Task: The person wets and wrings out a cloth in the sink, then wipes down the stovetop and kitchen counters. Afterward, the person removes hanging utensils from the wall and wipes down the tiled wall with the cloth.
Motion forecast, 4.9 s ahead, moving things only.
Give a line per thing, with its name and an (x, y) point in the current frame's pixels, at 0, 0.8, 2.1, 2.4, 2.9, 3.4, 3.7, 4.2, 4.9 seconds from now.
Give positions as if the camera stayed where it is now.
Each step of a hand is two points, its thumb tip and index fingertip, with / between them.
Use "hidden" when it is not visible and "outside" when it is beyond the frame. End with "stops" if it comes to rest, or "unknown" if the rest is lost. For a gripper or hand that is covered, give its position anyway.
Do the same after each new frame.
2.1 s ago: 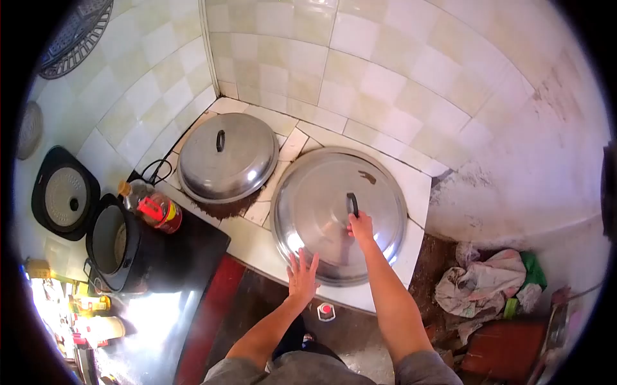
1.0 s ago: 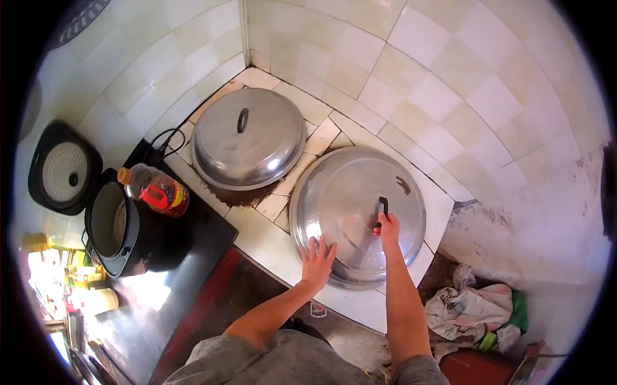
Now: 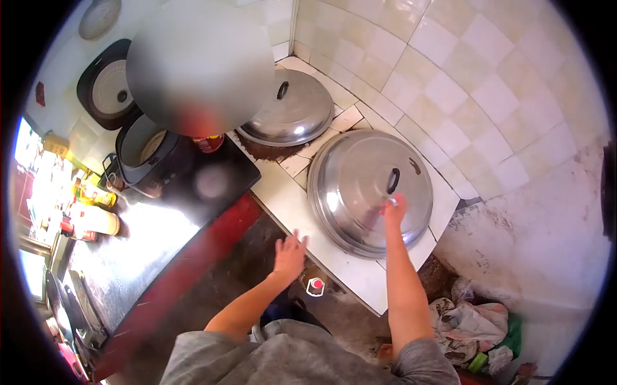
left hand: (301, 257)/(305, 238) (209, 372)/(199, 364) outside outside unknown
right hand: (386, 200)/(394, 194) (248, 311)/(247, 314) outside outside unknown

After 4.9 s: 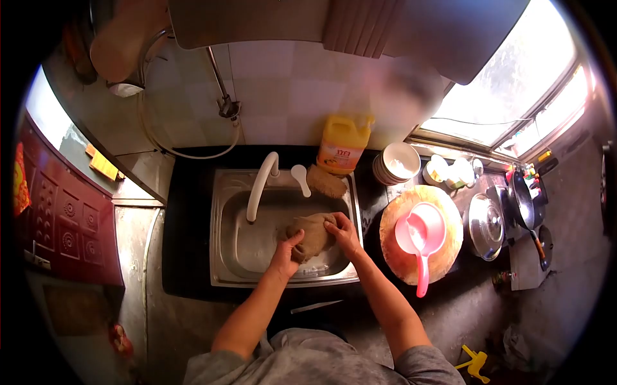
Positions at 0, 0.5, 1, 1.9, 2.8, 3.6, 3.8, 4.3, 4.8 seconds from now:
brown cloth: (312, 236) (326, 234) (346, 234) (368, 151) (376, 155) (326, 235) (313, 250) (326, 278) (410, 337)
left hand: (300, 229)/(302, 223) (298, 204)/(309, 194) (357, 191)/(356, 172) (359, 127)/(371, 120) (359, 121)/(363, 110) (305, 223)/(321, 219) (307, 238)/(306, 231) (299, 258)/(317, 259) (414, 326)/(425, 331)
right hand: (326, 224)/(328, 216) (336, 214)/(317, 207) (340, 208)/(334, 197) (353, 147)/(359, 132) (375, 146)/(368, 137) (339, 214)/(324, 221) (333, 241)/(317, 241) (348, 284)/(342, 269) (421, 345)/(432, 331)

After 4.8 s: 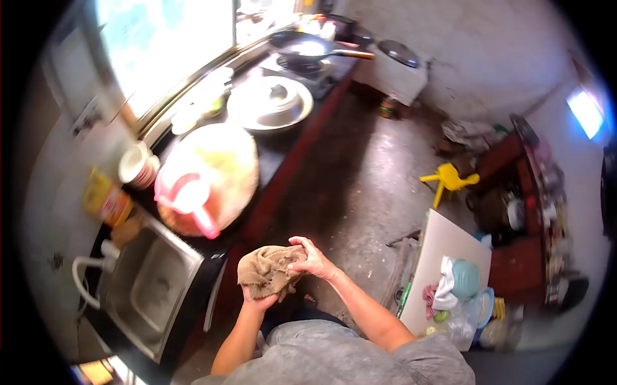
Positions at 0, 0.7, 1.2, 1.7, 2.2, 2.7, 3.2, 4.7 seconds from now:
brown cloth: (269, 270) (369, 163) (406, 104) (419, 84) (421, 77) (401, 63) (428, 73) (419, 62)
left hand: (248, 263)/(271, 253) (358, 147)/(374, 152) (400, 97)/(412, 100) (414, 79)/(419, 80) (418, 73)/(421, 74) (404, 64)/(401, 64) (429, 73)/(427, 73) (425, 66)/(422, 62)
right hand: (290, 266)/(291, 240) (384, 166)/(377, 162) (416, 137)/(412, 135) (431, 89)/(429, 89) (434, 79)/(432, 80) (439, 83)/(437, 83) (439, 80)/(438, 80) (424, 64)/(421, 61)

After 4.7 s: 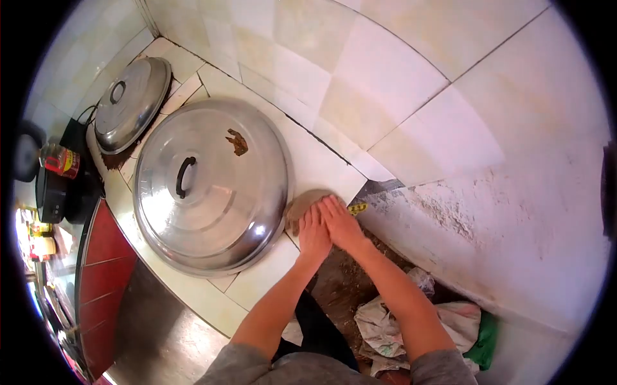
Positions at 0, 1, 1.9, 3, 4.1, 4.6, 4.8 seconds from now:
brown cloth: (306, 209) (241, 293) (143, 259) (188, 309) (154, 266) (225, 284) (219, 300)
left hand: (329, 228)/(323, 205) (258, 324)/(246, 308) (154, 278)/(145, 262) (215, 330)/(203, 322) (146, 272)/(152, 257) (217, 295)/(229, 287) (211, 314)/(224, 305)
right hand: (326, 221)/(322, 202) (253, 319)/(242, 306) (152, 278)/(143, 260) (209, 329)/(202, 325) (158, 269)/(151, 260) (234, 289)/(226, 280) (233, 309)/(229, 299)

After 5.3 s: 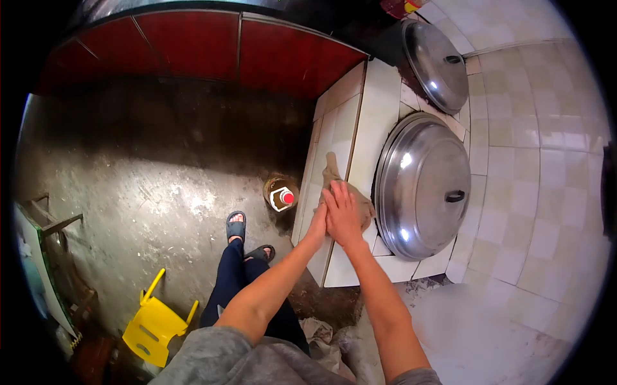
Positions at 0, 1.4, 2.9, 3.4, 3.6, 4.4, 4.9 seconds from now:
brown cloth: (347, 197) (359, 105) (325, 103) (338, 117) (370, 90) (381, 84) (377, 106)
left hand: (327, 200)/(331, 192) (345, 108)/(348, 111) (328, 106)/(326, 109) (342, 127)/(338, 129) (379, 123)/(379, 105) (379, 109)/(381, 90) (355, 137)/(369, 128)
right hand: (330, 209)/(330, 190) (345, 120)/(356, 99) (318, 138)/(329, 131) (343, 122)/(353, 111) (365, 116)/(379, 109) (363, 93)/(380, 89) (367, 123)/(376, 128)

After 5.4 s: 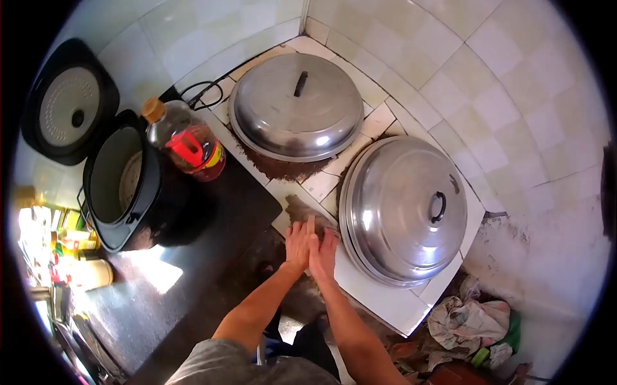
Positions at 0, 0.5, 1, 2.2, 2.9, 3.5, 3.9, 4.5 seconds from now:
brown cloth: (307, 215) (318, 189) (321, 248) (320, 182) (311, 208) (321, 231) (382, 306) (429, 109)
left hand: (315, 237)/(312, 218) (323, 203)/(327, 188) (319, 265)/(319, 255) (326, 188)/(336, 176) (304, 223)/(308, 209) (327, 247)/(328, 234) (382, 305)/(381, 301) (427, 114)/(419, 103)
right hand: (315, 235)/(326, 228) (324, 208)/(328, 201) (325, 272)/(327, 264) (301, 211)/(318, 193) (303, 246)/(310, 224) (318, 265)/(332, 248) (374, 314)/(390, 306) (435, 129)/(440, 110)

